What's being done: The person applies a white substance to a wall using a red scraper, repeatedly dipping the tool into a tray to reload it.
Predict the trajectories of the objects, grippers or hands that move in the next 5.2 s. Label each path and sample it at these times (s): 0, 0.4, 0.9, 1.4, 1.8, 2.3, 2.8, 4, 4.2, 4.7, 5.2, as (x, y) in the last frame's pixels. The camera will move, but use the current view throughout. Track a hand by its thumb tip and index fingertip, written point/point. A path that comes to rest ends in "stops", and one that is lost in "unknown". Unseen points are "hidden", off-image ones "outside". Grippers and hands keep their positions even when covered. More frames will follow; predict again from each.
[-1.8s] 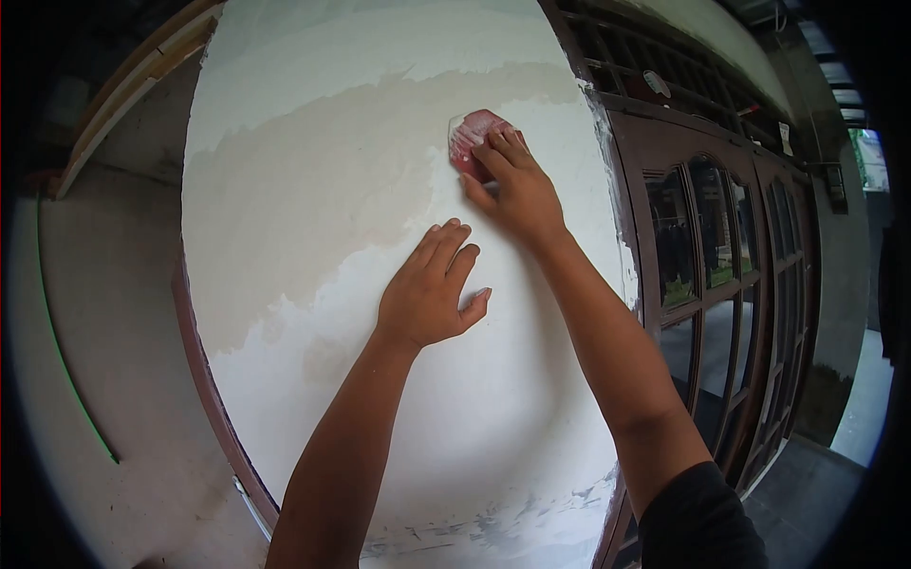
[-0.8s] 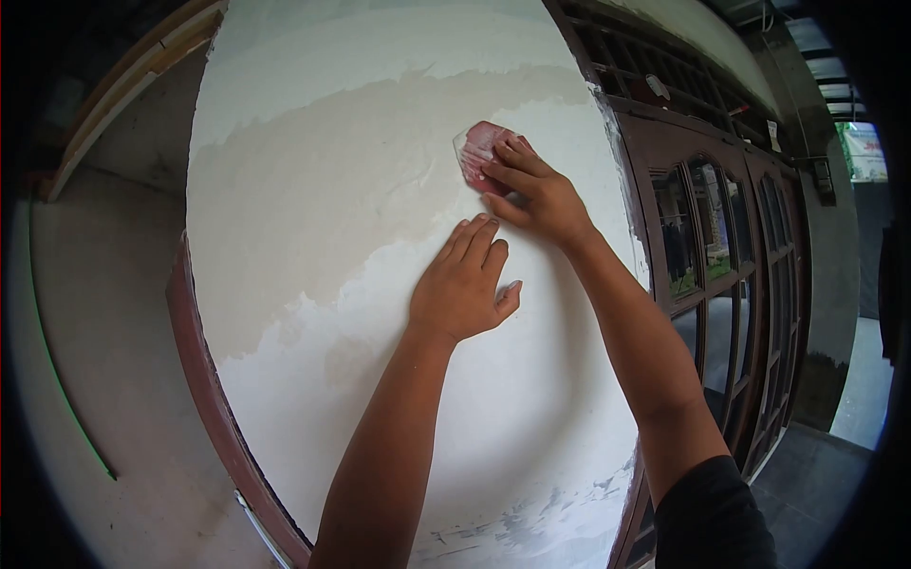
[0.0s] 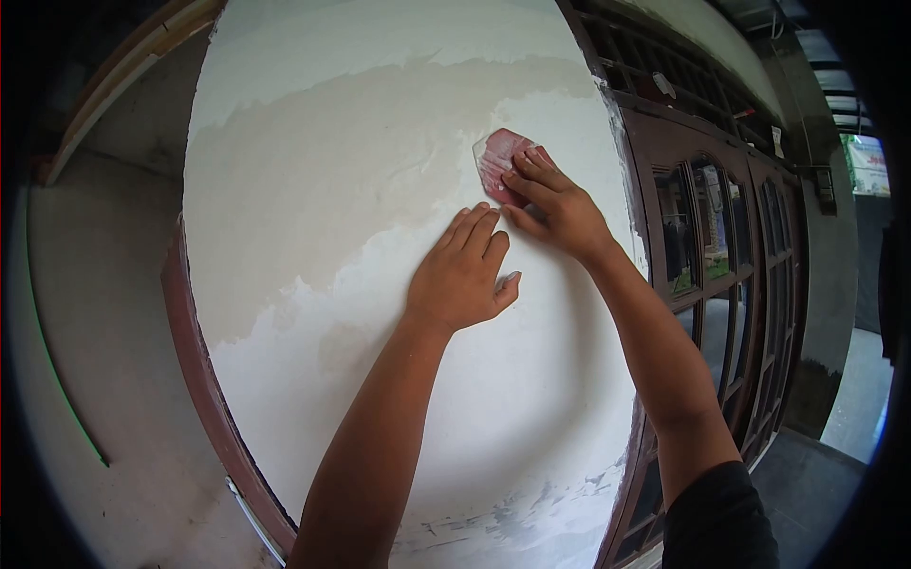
red plastic scraper: (510, 165) (475, 116) (504, 145) (491, 146) (531, 116) (511, 143) (522, 129) (483, 106) (546, 115) (551, 115) (543, 125)
right hand: (511, 207)/(508, 173) (477, 160)/(476, 124) (504, 191)/(499, 155) (495, 189)/(491, 154) (540, 129)/(544, 115) (530, 124)/(533, 135) (537, 112)/(541, 120) (511, 88)/(513, 101) (556, 100)/(554, 111) (560, 98)/(560, 108) (558, 110)/(561, 118)

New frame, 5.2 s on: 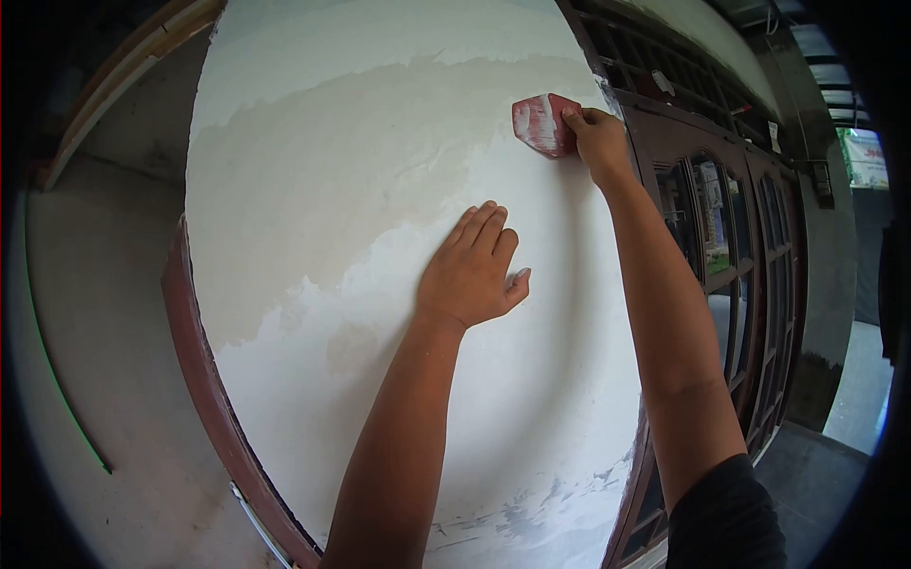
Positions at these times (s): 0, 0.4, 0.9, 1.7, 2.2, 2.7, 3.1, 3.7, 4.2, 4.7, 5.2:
red plastic scraper: (547, 124) (613, 359) outside outside outside outside outside outside outside outside outside
left hand: (519, 266)/(503, 240) (535, 339)/(522, 304) outside unknown
right hand: (562, 108)/(564, 117) (646, 355)/(636, 353) outside outside outside outside outside outside outside outside outside

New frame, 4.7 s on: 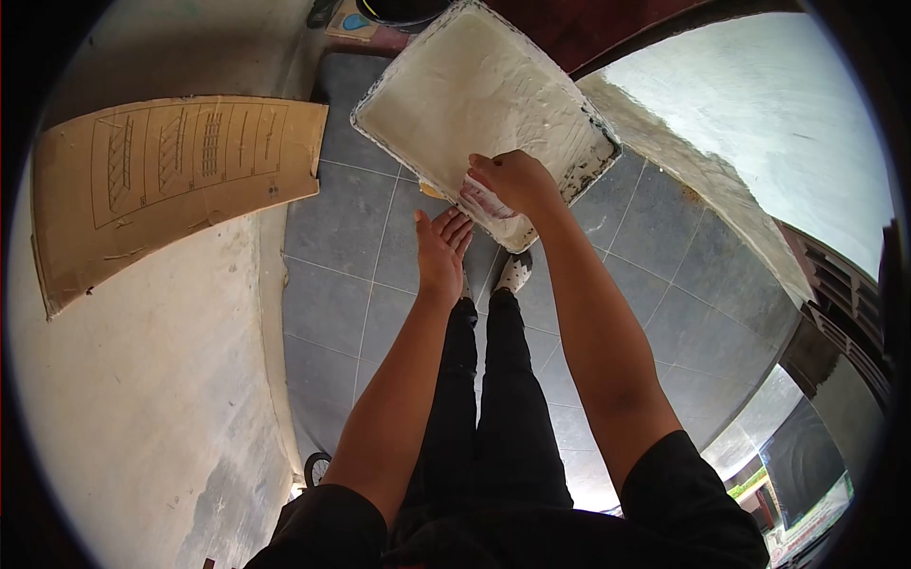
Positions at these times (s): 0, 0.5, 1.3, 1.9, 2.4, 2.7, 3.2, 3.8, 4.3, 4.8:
red plastic scraper: (488, 189) (522, 190) (824, 398) hidden hidden hidden hidden hidden hidden hidden
right hand: (473, 159)/(487, 183) (538, 149)/(523, 172) (867, 376)/(859, 355) unknown

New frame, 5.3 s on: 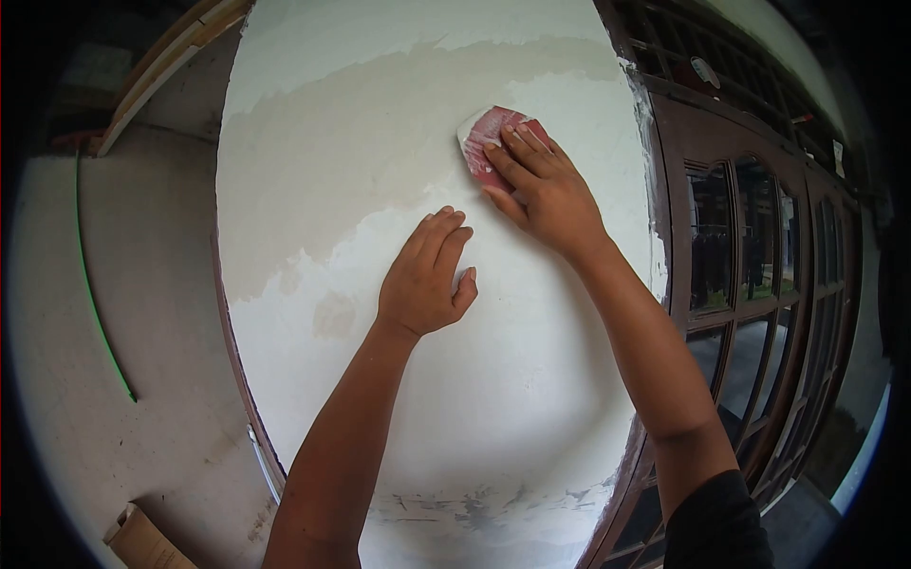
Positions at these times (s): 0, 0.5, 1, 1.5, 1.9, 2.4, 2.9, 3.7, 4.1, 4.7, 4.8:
red plastic scraper: (501, 147) (495, 146) (491, 145) (489, 160) (501, 146) (495, 147) (494, 164) (491, 151) (509, 179) (528, 139) (533, 134)
right hand: (490, 189)/(492, 150) (481, 184)/(486, 145) (479, 184)/(484, 146) (479, 202)/(484, 162) (489, 184)/(496, 147) (481, 186)/(488, 148) (482, 205)/(489, 169) (477, 194)/(487, 156) (511, 211)/(517, 177) (542, 119)/(550, 135) (544, 116)/(548, 136)

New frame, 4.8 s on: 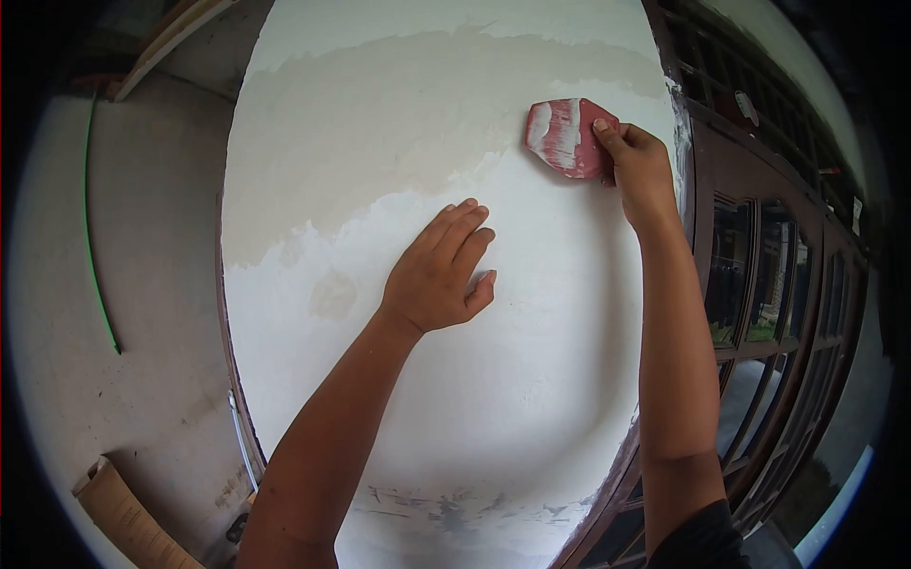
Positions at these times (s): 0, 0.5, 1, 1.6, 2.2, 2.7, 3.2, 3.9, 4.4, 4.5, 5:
red plastic scraper: (572, 138) (554, 131) (543, 119) (568, 131) (596, 139) (612, 137) (589, 126) (568, 137) (563, 143) (594, 149) (584, 137)
right hand: (587, 121)/(587, 142) (578, 114)/(577, 133) (572, 103)/(575, 122) (589, 115)/(597, 131) (612, 122)/(613, 140) (626, 120)/(620, 137) (613, 113)/(609, 131) (592, 119)/(597, 136) (583, 125)/(587, 142) (610, 129)/(608, 146) (604, 122)/(601, 139)

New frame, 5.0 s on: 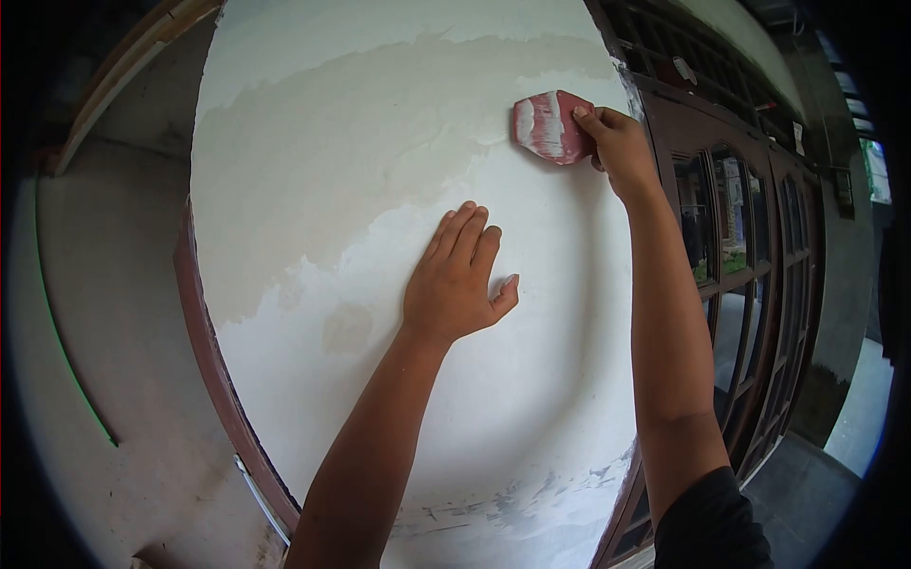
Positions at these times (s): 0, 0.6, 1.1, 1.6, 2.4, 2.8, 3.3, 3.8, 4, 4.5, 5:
red plastic scraper: (554, 127) (516, 111) (523, 110) (536, 114) (521, 132) (520, 116) (549, 105) (536, 93) (550, 94) (552, 97) (524, 103)
right hand: (571, 110)/(568, 126) (543, 91)/(543, 110) (548, 88)/(547, 103) (557, 92)/(555, 108) (541, 111)/(545, 122) (546, 97)/(547, 112) (570, 86)/(567, 106) (562, 78)/(559, 95) (572, 77)/(572, 94) (573, 82)/(568, 100) (549, 83)/(548, 100)

